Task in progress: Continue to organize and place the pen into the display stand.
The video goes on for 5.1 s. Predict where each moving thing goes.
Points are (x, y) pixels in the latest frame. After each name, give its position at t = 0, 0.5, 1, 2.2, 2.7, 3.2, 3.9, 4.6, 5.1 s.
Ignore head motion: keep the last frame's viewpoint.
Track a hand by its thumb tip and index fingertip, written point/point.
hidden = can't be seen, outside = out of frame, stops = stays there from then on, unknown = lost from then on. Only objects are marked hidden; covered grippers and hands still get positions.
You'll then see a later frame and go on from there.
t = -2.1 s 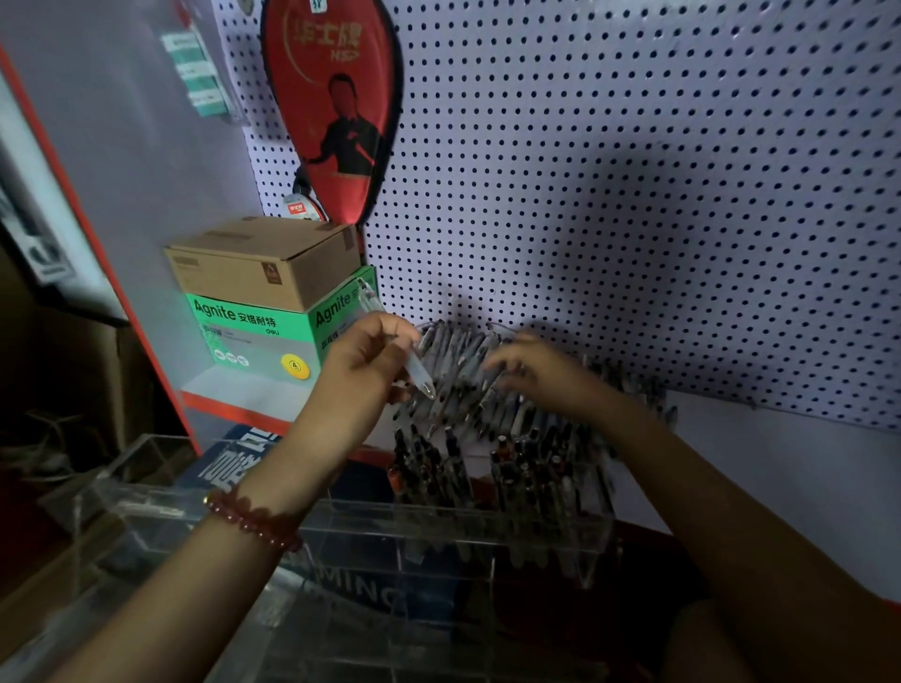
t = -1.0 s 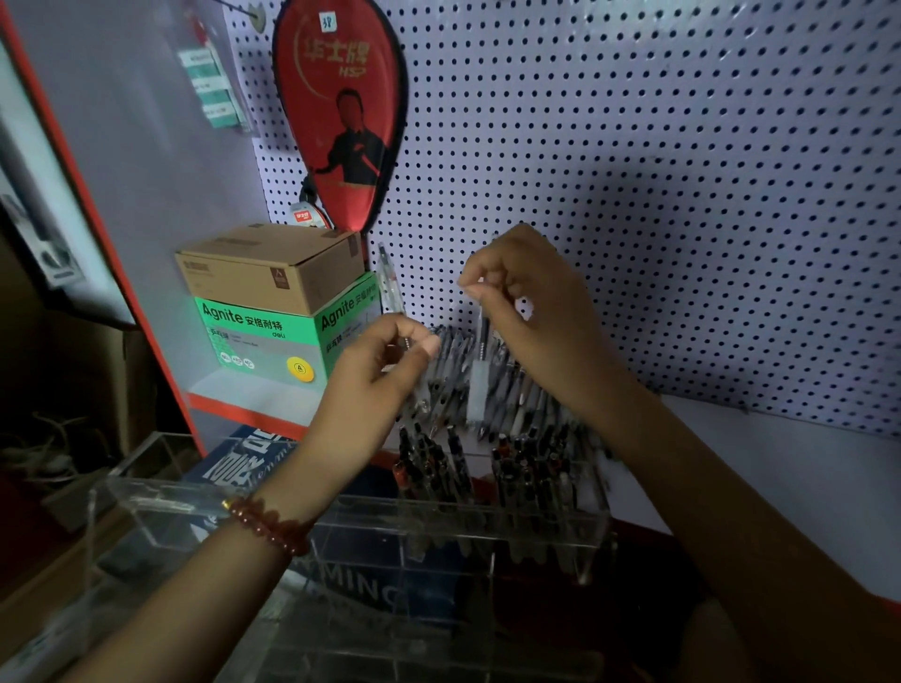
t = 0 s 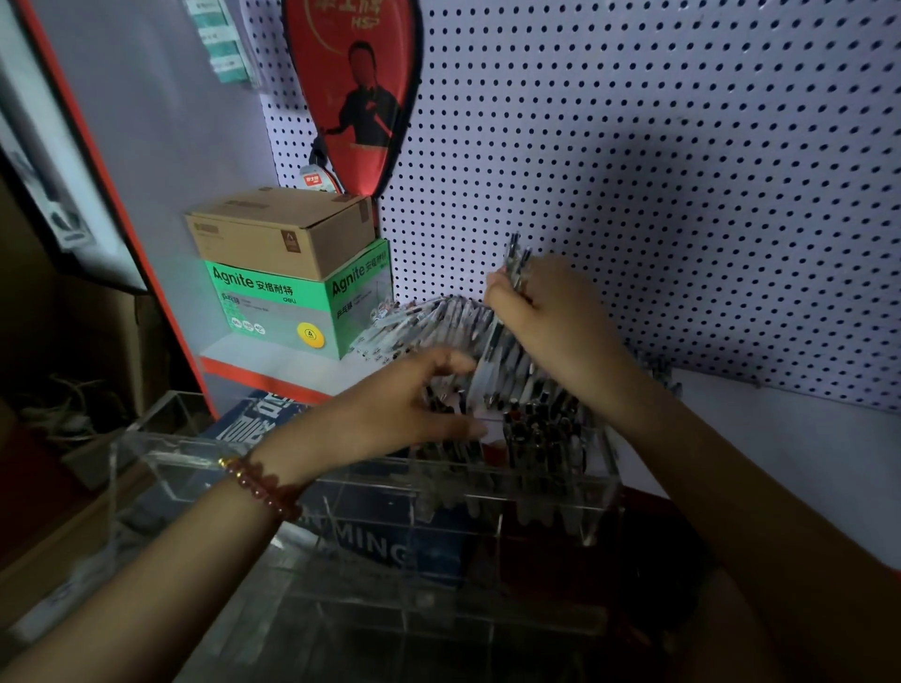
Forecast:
clear pen with frosted grip: (497, 317) (477, 400) (482, 421) hidden hidden hidden hidden hidden hidden
clear pen with frosted grip: (505, 327) (488, 407) (497, 425) hidden hidden hidden hidden hidden hidden
clear pen with frosted grip: hidden hidden hidden hidden hidden (564, 363) (409, 303) (407, 315) (429, 301)
clear pen with frosted grip: hidden hidden hidden hidden hidden hidden hidden (444, 305) (434, 279)
left hand: (488, 429)/(480, 372) (465, 435)/(468, 414) (473, 428)/(470, 404) (483, 428)/(486, 400) (492, 420)/(495, 414) (476, 357)/(492, 365) (410, 284)/(424, 268) (408, 291)/(421, 281) (426, 250)/(450, 271)
right hand: (486, 274)/(521, 314) (452, 391)/(490, 393) (454, 364)/(451, 375) (493, 349)/(477, 365) (575, 354)/(577, 364) (569, 363)/(584, 370) (486, 281)/(473, 278) (468, 322)/(467, 326) (443, 304)/(458, 293)

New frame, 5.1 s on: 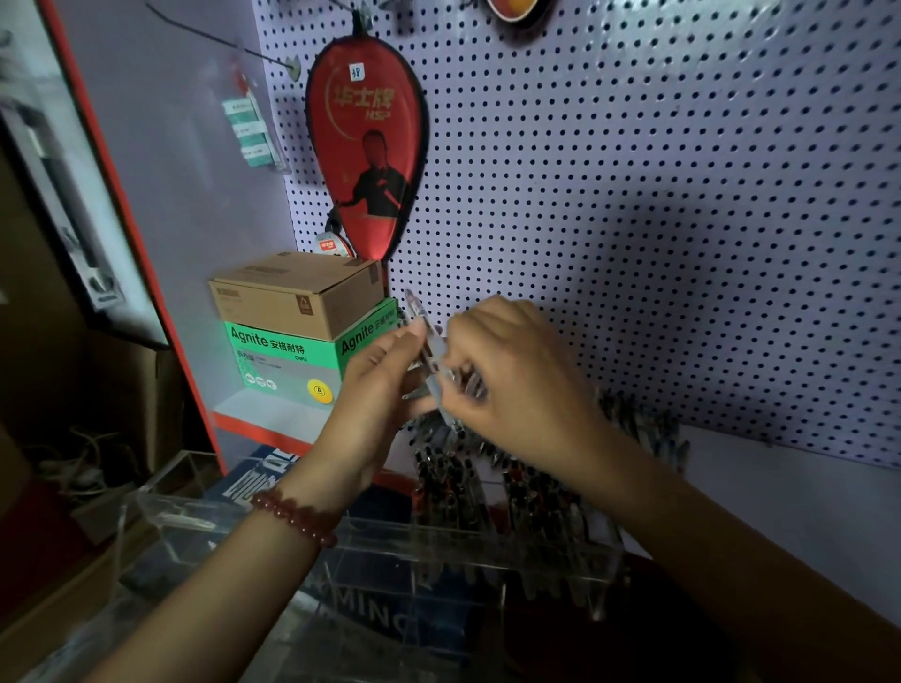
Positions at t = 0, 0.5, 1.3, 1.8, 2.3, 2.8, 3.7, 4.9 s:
clear pen with frosted grip: (429, 369) (437, 354) (505, 451) (500, 498) hidden hidden hidden hidden
clear pen with frosted grip: (434, 349) (455, 341) (515, 437) (508, 498) hidden hidden hidden hidden
pen with blue top: hidden hidden hidden hidden hidden hidden (555, 412) (407, 357)
left hand: (426, 322)/(449, 340) (458, 372)/(462, 360) (471, 524)/(488, 451) (480, 526)/(507, 442) (512, 517)/(496, 447) (483, 503)/(485, 476) (481, 435)/(490, 441) (398, 338)/(397, 337)
right hand: (441, 374)/(455, 364) (469, 339)/(468, 362) (482, 415)/(503, 433) (466, 432)/(476, 458) (463, 455)/(475, 457) (533, 387)/(515, 412) (557, 374)/(542, 384) (429, 374)/(430, 360)

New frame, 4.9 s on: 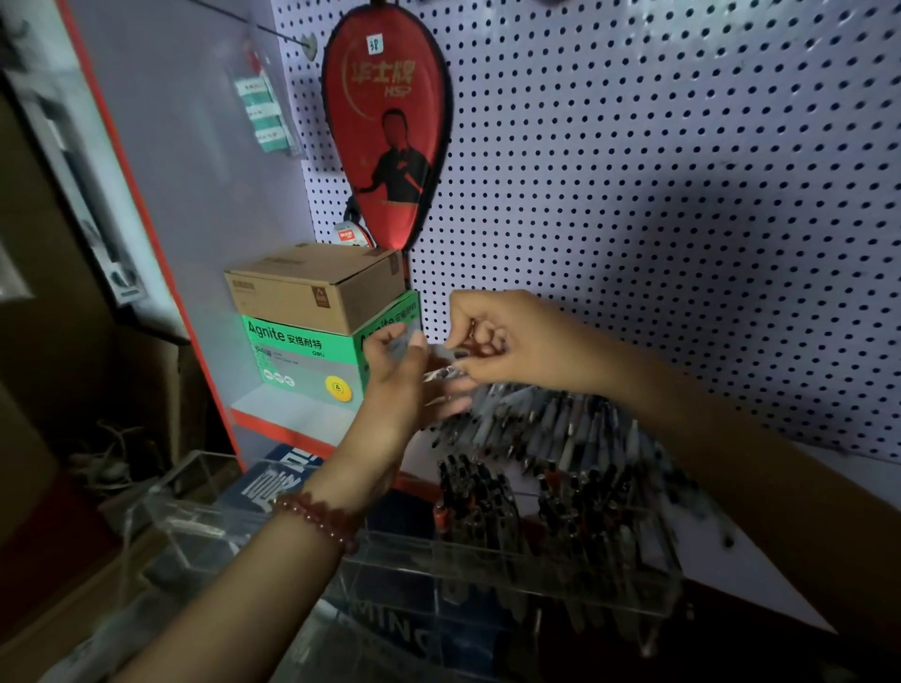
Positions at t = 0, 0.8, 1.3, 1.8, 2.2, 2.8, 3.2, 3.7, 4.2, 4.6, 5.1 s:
pen with blue top: (429, 352) (381, 369) (373, 397) (314, 426) (345, 435) (374, 497) (370, 510) (351, 530) stops
clear pen with grey grip: hidden hidden (343, 355) (310, 393) (354, 433) (383, 496) (378, 508) (365, 525) stops
clear pen with dark tip: hidden hidden hidden hidden hidden hidden hidden (486, 412) (385, 382) (356, 398) (347, 388)
left hand: (420, 331)/(419, 330) (388, 350)/(407, 343) (353, 345)/(386, 350) (334, 392)/(358, 383) (396, 463)/(369, 431) (408, 493)/(400, 442) (389, 476)/(389, 447) (371, 461)/(375, 456) (337, 381)/(368, 372) (368, 400)/(380, 381) (367, 401)/(376, 400)
right hand: (454, 372)/(456, 356) (507, 351)/(494, 353) (372, 385)/(345, 380) (342, 338)/(347, 332) (335, 392)/(349, 383) (369, 452)/(372, 436) (436, 364)/(426, 367) (494, 412)/(479, 414) (406, 386)/(414, 373) (428, 398)/(413, 388) (489, 416)/(471, 414)

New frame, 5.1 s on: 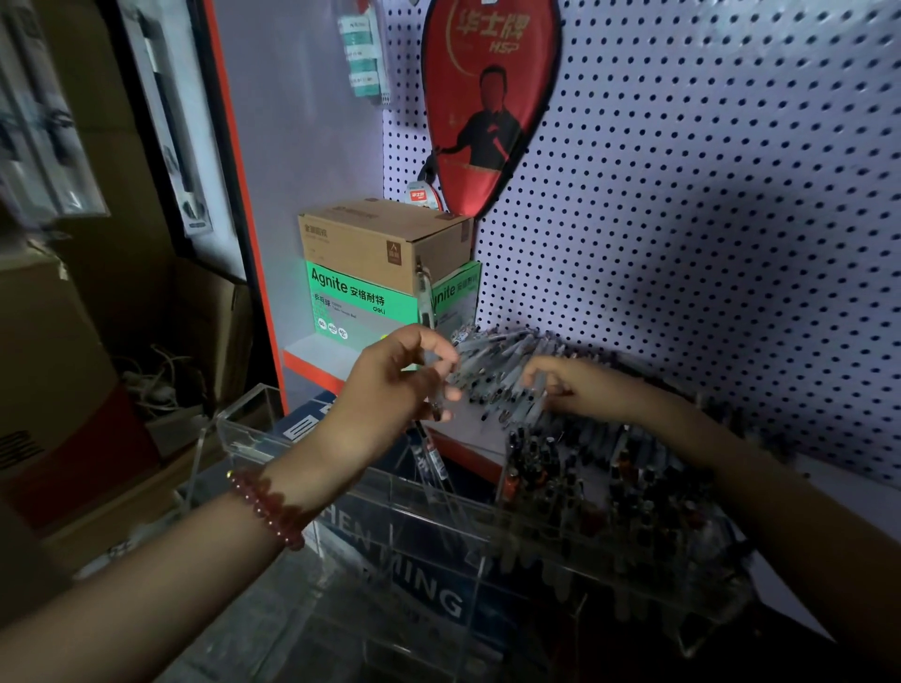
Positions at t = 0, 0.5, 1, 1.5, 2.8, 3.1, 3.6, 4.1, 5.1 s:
clear pen with dark tip: (429, 345) (429, 360) (409, 324) (476, 310) (427, 465) (427, 463) (427, 465) (428, 458) hidden
clear pen with black top: (535, 399) (529, 317) (428, 332) (485, 321) (437, 469) (437, 467) (437, 468) (438, 461) hidden
white pen: hidden hidden hidden hidden hidden hidden (534, 404) (520, 354) (419, 359)
left hand: (447, 361)/(458, 361) (439, 358)/(461, 352) (429, 361)/(427, 330) (467, 396)/(440, 369) (448, 444)/(436, 425) (438, 436)/(436, 431) (449, 430)/(437, 429) (432, 377)/(440, 382) (432, 351)/(455, 360)
right hand: (544, 398)/(526, 393) (527, 325)/(526, 312) (432, 393)/(431, 390) (464, 288)/(452, 327) (441, 382)/(428, 393) (540, 353)/(530, 355) (563, 391)/(522, 383) (554, 359)/(553, 362) (552, 429)/(505, 414)

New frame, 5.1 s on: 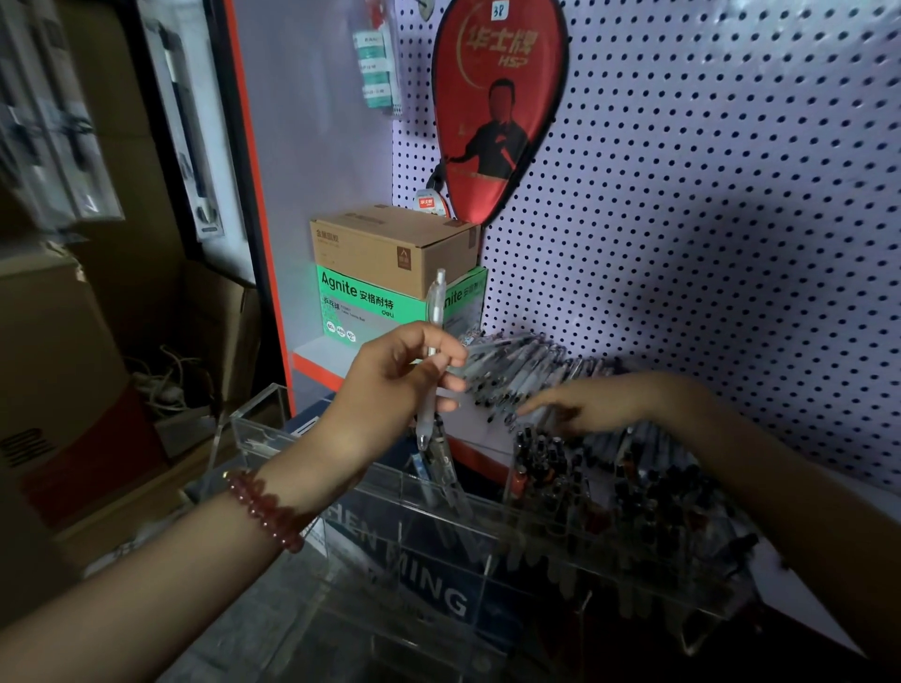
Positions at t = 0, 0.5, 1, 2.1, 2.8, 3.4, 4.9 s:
white pen: (431, 359) (431, 363) (456, 383) (496, 345) (459, 452) (461, 482) (447, 483)
white pen: hidden (551, 409) (483, 282) (508, 342) (469, 452) (476, 487) (467, 477)
left hand: (444, 352)/(465, 360) (441, 357)/(462, 365) (450, 324)/(486, 346) (490, 340)/(448, 327) (439, 450)/(445, 425) (449, 468)/(452, 423) (474, 386)/(482, 392)
right hand: (556, 431)/(511, 415) (546, 407)/(543, 404) (508, 306)/(532, 313) (489, 290)/(500, 324) (442, 435)/(456, 433) (450, 454)/(455, 464) (598, 398)/(604, 394)

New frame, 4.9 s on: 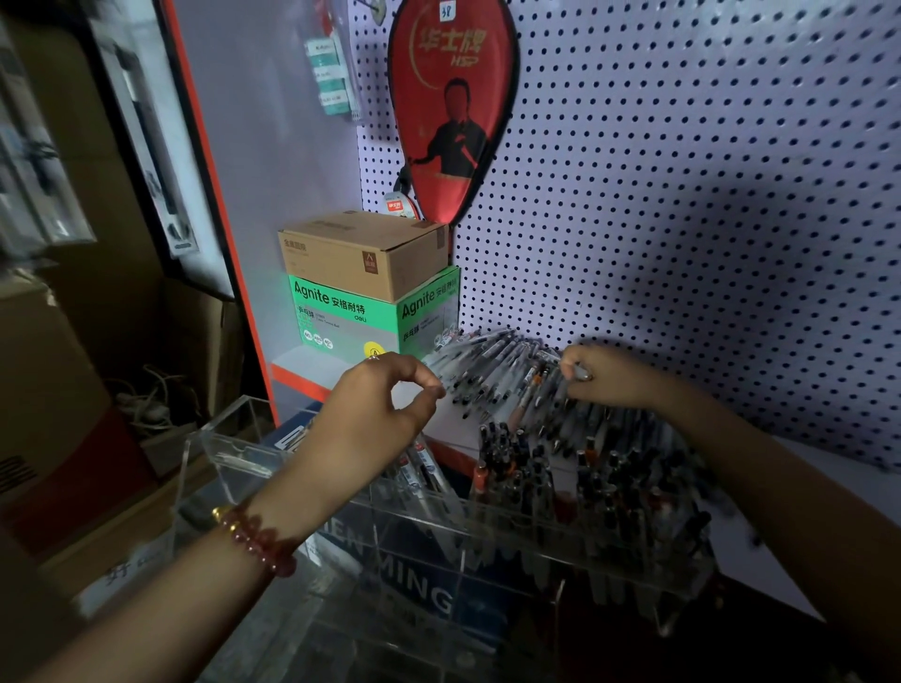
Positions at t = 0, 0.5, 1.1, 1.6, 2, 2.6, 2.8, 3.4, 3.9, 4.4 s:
pair of clear pens with frosted grips: (570, 375) (531, 268) (359, 333) (398, 321) (444, 354) (452, 425) (451, 429) (433, 444) (425, 470) (425, 466)
left hand: (435, 385)/(443, 391) (437, 367)/(455, 377) (355, 295)/(393, 282) (407, 339)/(409, 345) (423, 439)/(417, 374) (422, 445)/(412, 424) (431, 442)/(424, 426) (427, 462)/(424, 433) (422, 485)/(404, 419) (422, 460)/(412, 433)
right hand: (571, 389)/(575, 385) (553, 268)/(564, 268) (373, 411)/(383, 380) (389, 281)/(387, 279) (421, 286)/(441, 305) (424, 370)/(435, 375) (429, 366)/(441, 373) (392, 385)/(409, 389) (405, 454)/(404, 435) (456, 372)/(447, 382)

